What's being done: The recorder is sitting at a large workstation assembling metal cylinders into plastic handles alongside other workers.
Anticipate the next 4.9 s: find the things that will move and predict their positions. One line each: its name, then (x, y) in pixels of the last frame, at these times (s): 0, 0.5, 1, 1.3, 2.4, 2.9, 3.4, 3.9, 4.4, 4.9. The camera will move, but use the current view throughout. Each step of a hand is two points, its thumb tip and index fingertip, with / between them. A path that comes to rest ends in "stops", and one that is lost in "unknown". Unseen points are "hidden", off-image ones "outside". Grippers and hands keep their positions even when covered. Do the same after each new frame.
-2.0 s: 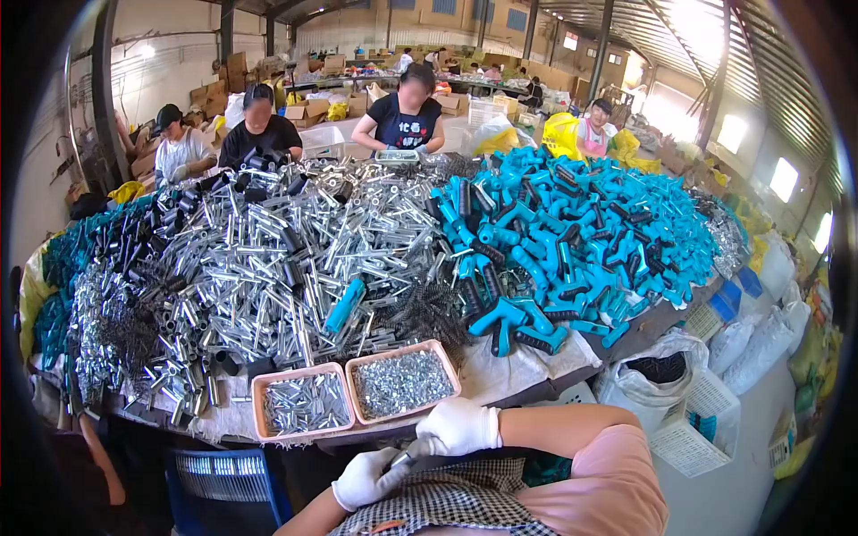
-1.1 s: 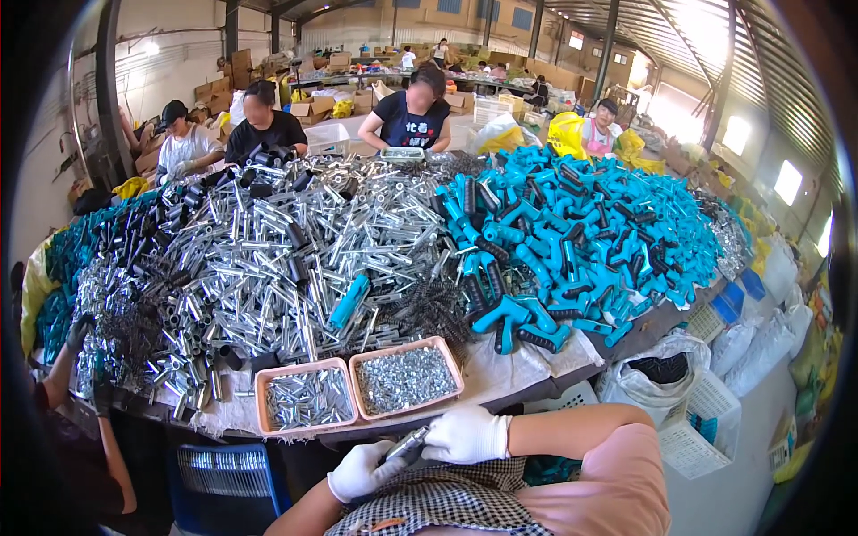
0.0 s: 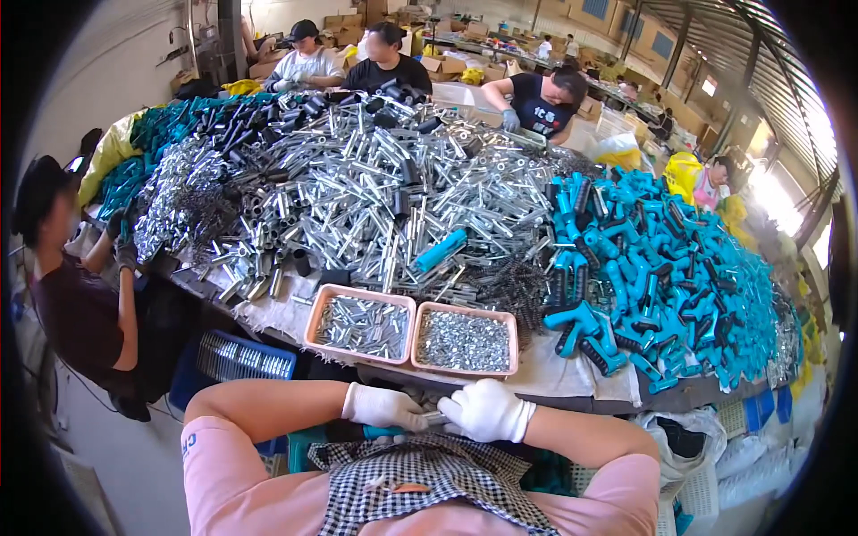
teal and black pistol-grip tool with metal barrel: (365, 431) (359, 396) (351, 403) (358, 433) (397, 441) (359, 389) (378, 377) (372, 446) (358, 421) (360, 388)
left hand: (428, 428)/(412, 439) (416, 422)/(409, 410) (419, 430)/(410, 418) (427, 434)/(413, 434) (451, 442)/(466, 434) (429, 378)/(421, 373) (430, 383)/(427, 370) (423, 423)/(430, 431) (397, 390)/(393, 382) (419, 373)/(411, 369)
right hand: (446, 428)/(453, 411) (443, 408)/(453, 433) (444, 416)/(461, 445) (451, 434)/(458, 415) (498, 520)/(451, 511) (466, 337)/(441, 363) (429, 342)/(425, 353) (411, 446)/(402, 445) (412, 344)/(402, 359) (422, 340)/(414, 354)

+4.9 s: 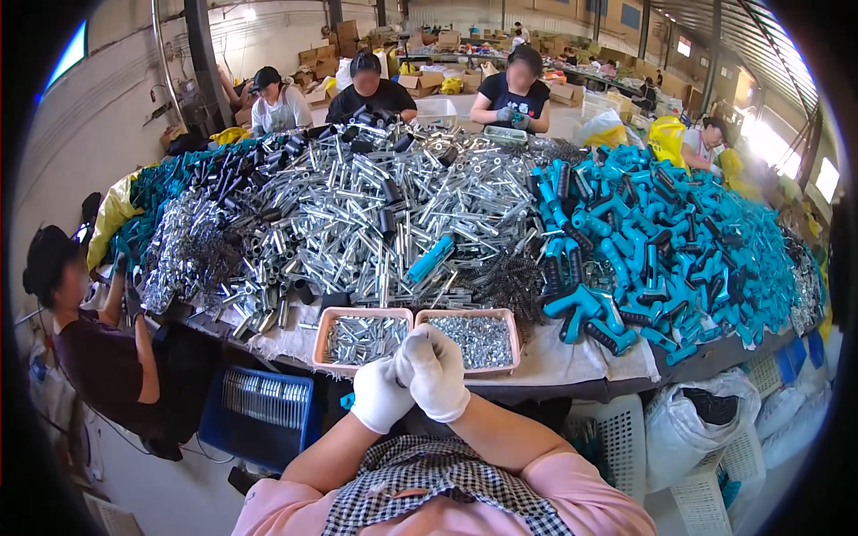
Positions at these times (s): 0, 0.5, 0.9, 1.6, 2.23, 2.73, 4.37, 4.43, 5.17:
teal and black pistol-grip tool with metal barrel: (359, 398) (422, 437) (495, 425) (489, 439) hidden hidden (484, 450) (509, 469) (584, 446)
left hand: (418, 378)/(411, 376) (388, 413)/(399, 420) (465, 406)/(477, 408) (490, 412)/(498, 416) (463, 430)/(462, 433) (464, 426)/(464, 429) (450, 409)/(458, 410) (475, 431)/(486, 434) (481, 357)/(484, 336)
right hand: (403, 343)/(401, 358) (470, 436)/(452, 425) (502, 419)/(492, 421) (484, 416)/(481, 416) (497, 349)/(495, 345) (487, 374)/(486, 368) (512, 488)/(497, 436) (515, 497)/(497, 464) (577, 462)/(581, 457)

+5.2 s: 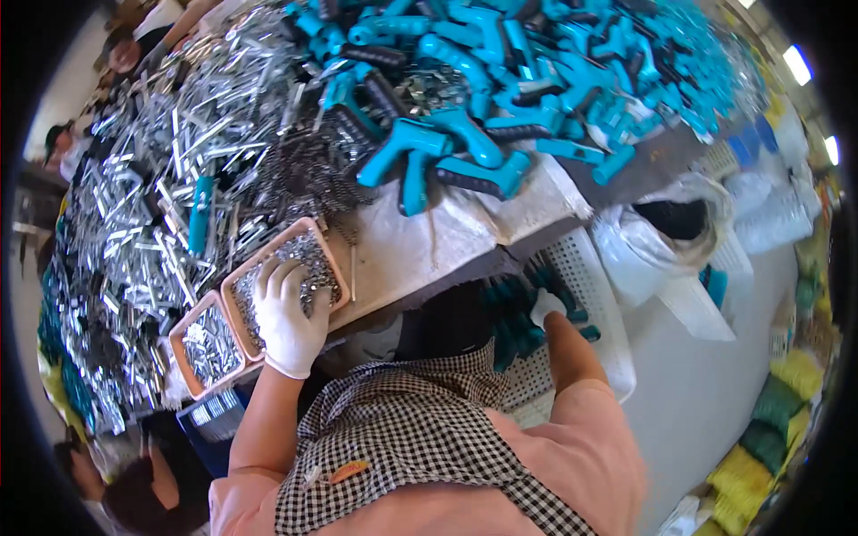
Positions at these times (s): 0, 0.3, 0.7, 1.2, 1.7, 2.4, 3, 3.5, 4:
slim metal rod: hidden hidden hidden (182, 240) (214, 315) (208, 325) (323, 369) (339, 346) (298, 360)
metal cylinder barrel: hidden hidden hidden hidden (259, 146) (272, 265) (325, 368) (351, 328) (321, 355)
dark coil spring: hidden hidden hidden hidden hidden hidden hidden (212, 244) (274, 367)
left hand: (317, 292)/(302, 270) (332, 295)/(313, 275) (332, 289)/(311, 269) (195, 263)/(187, 261) (228, 311)/(218, 310) (201, 324)/(209, 317) (252, 309)/(232, 267) (221, 261)/(211, 247) (287, 387)/(279, 354)
right hand: (538, 307)/(541, 298) (534, 314)/(544, 303) (522, 296)/(522, 290) (318, 304)/(309, 301) (263, 156)/(276, 152) (275, 289)/(283, 267) (318, 402)/(314, 372) (345, 348)/(346, 323) (356, 363)/(354, 360)

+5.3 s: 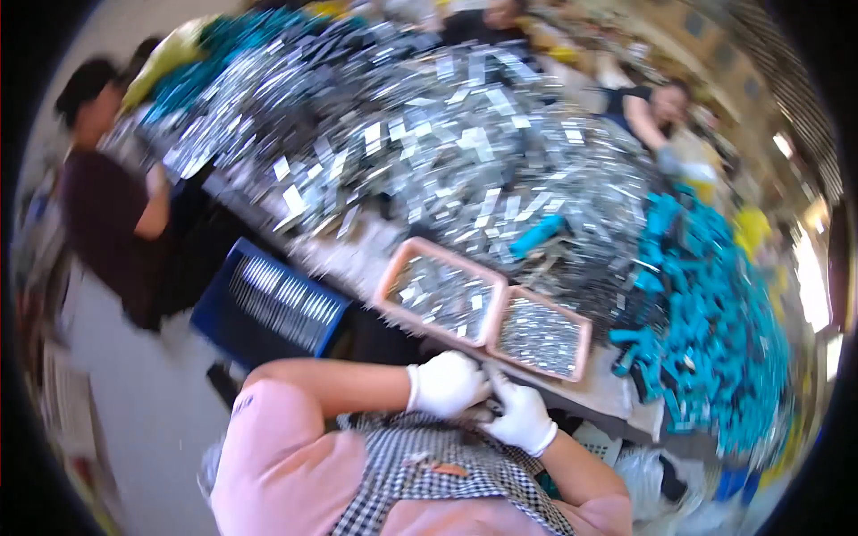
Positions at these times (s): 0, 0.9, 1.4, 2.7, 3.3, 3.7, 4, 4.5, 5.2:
teal plastic sleeve: (538, 236) (538, 236) (538, 236) (538, 236) (538, 236) (538, 236) (538, 236) (568, 251) (503, 417)
metal cylinder barrel: (488, 399) (466, 388) (487, 383) (529, 401) (526, 394) (544, 386) (564, 387) (566, 391) (524, 425)
long thin metal pin: hidden hidden (315, 295) (497, 373) (505, 371) hidden hidden hidden hidden
left hand: (480, 418)/(471, 392) (323, 310)/(319, 305) (318, 302)/(314, 305) (490, 352)/(497, 362) (508, 365)/(515, 371) (535, 356)/(531, 360) (580, 275)/(565, 257) (557, 254)/(570, 217) (476, 419)/(492, 401)
right hand: (468, 415)/(487, 361) (463, 403)/(471, 382) (481, 401)/(491, 380) (528, 415)/(546, 403) (519, 411)/(538, 392) (536, 400)/(550, 387) (554, 395)/(564, 384) (557, 400)/(563, 391) (493, 440)/(513, 404)

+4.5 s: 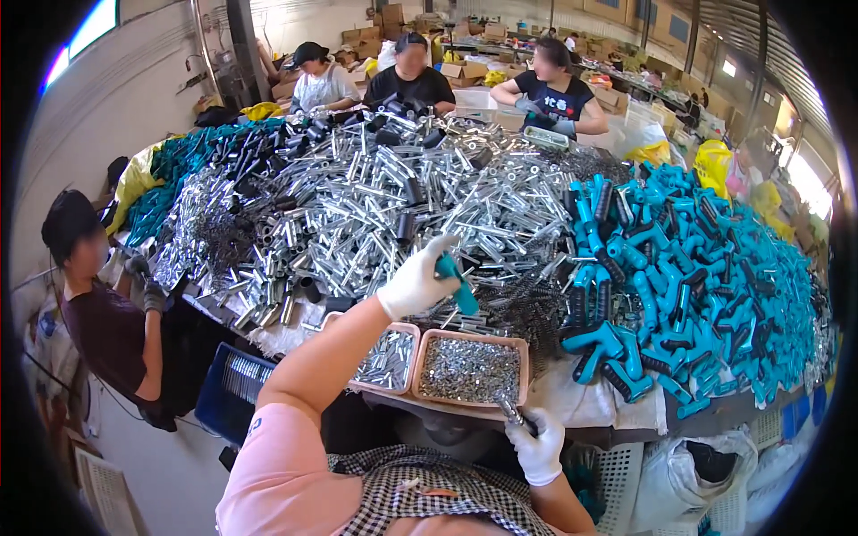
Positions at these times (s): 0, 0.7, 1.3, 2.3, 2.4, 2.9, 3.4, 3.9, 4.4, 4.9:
teal plastic sleeve: (457, 283) (434, 455) (455, 428) (459, 430) (452, 435) (442, 429) (456, 434) (455, 435) (459, 448) (462, 430)
metal cylinder barrel: (516, 415) (462, 459) hidden hidden hidden hidden hidden hidden hidden hidden
left hand: (451, 289)/(454, 249) (408, 460)/(419, 441) (382, 353)/(380, 347) (443, 434)/(437, 423) (434, 442)/(431, 431) (418, 415)/(417, 407) (433, 435)/(426, 429) (434, 440)/(432, 433) (442, 455)/(440, 437) (448, 444)/(457, 411)
right hand: (508, 427)/(514, 416) (431, 477)/(448, 441) (454, 450)/(465, 434) (444, 446)/(456, 428) (441, 449)/(455, 434) (445, 442)/(444, 416) (447, 450)/(452, 423) (439, 450)/(450, 432) (444, 462)/(457, 446) (472, 450)/(476, 412)

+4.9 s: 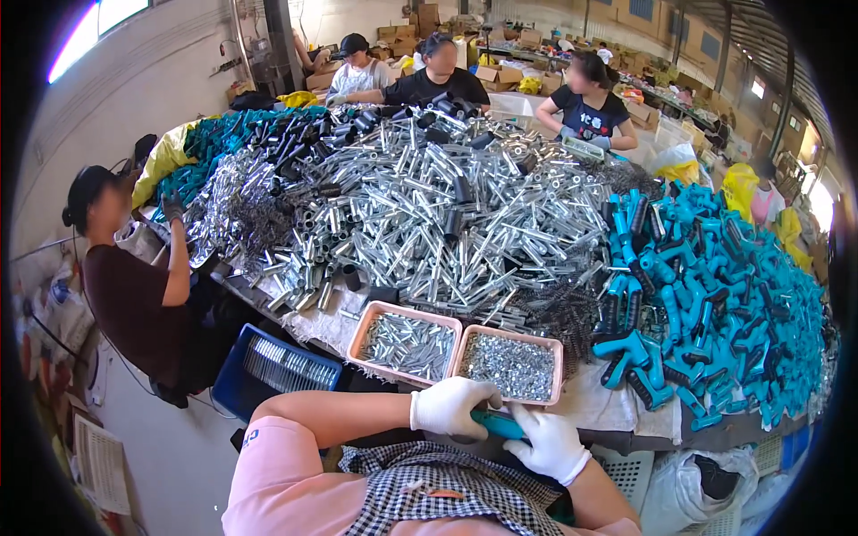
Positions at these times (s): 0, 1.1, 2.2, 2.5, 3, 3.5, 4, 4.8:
teal plastic sleeve: (497, 423) (513, 407) (501, 445) (496, 452) (521, 411) (514, 410) (502, 427) (470, 415)
metal cylinder barrel: hidden hidden hidden hidden hidden (530, 457) (522, 464) (507, 454)
left hand: (483, 436)/(494, 404) (496, 366)/(498, 361) (471, 442)/(493, 426) (472, 450)/(486, 439) (485, 369)/(477, 364) (502, 390)/(502, 382) (485, 423)/(495, 404) (449, 414)/(450, 390)
right hand: (504, 444)/(512, 406) (526, 437)/(531, 409) (506, 467)/(507, 427) (504, 475)/(506, 430) (526, 447)/(527, 409) (525, 425)/(512, 406) (505, 443)/(496, 411) (473, 440)/(474, 401)

